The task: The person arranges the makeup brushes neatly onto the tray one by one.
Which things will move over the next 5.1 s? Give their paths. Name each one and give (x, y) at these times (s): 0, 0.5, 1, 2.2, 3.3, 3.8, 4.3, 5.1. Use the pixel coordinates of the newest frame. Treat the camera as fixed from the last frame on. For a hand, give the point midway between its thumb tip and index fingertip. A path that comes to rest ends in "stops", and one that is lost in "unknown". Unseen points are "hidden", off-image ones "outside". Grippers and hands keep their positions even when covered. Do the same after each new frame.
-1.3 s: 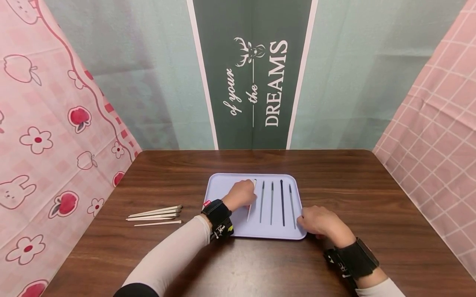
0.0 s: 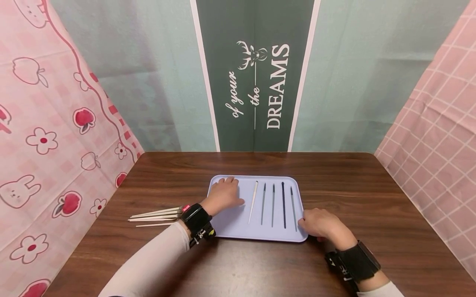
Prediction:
cream makeup brush: (157, 212) (157, 212) hidden (159, 212) (160, 210) (160, 206) (166, 200) (182, 196)
left hand: (244, 194) (224, 193) (201, 195) (171, 204) (165, 211) (167, 208) (174, 201) (188, 194)

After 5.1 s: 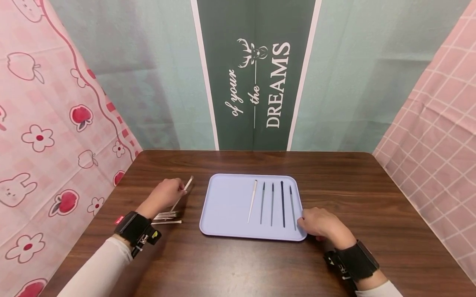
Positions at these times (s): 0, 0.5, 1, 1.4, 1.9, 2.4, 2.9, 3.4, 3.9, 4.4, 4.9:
cream makeup brush: (181, 195) (189, 196) (202, 195) (213, 195) (227, 196) (235, 200) (241, 201) stops
left hand: (187, 193) (196, 190) (207, 190) (219, 192) (230, 195) (239, 197) (243, 199) stops

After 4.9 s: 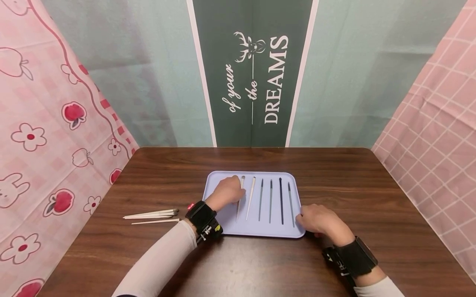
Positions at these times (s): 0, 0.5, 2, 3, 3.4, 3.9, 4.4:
left hand: (243, 194) (213, 189) (155, 209) stops

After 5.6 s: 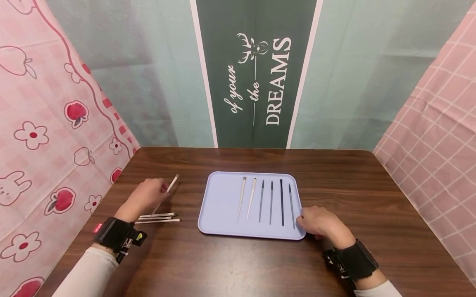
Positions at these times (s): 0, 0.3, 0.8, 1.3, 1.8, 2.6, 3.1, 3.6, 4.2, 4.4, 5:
cream makeup brush: (165, 194) (172, 196) (184, 196) (196, 194) (211, 194) (223, 195) (228, 195) (230, 197) stops
left hand: (170, 194) (176, 195) (187, 195) (200, 192) (215, 192) (227, 194) (231, 195) stops

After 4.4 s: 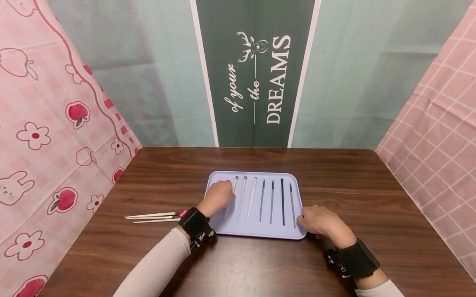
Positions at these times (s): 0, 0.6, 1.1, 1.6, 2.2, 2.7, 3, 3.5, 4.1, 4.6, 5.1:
left hand: (234, 196) (235, 196) (230, 193) (215, 192) (190, 194) (173, 196) (166, 201) (159, 206) (154, 209) (153, 213) (152, 215)

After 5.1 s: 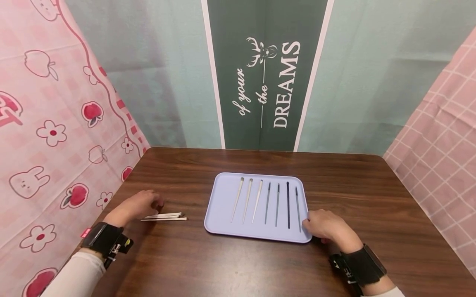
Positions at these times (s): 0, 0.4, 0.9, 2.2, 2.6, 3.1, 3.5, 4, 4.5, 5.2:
cream makeup brush: (158, 215) (158, 216) (158, 217) (163, 205) (173, 197) (184, 196) (191, 197) (200, 196) (211, 196) (223, 197)
left hand: (160, 213) (161, 214) (163, 214) (168, 207) (175, 200) (188, 195) (195, 194) (205, 194) (215, 195) (225, 195)

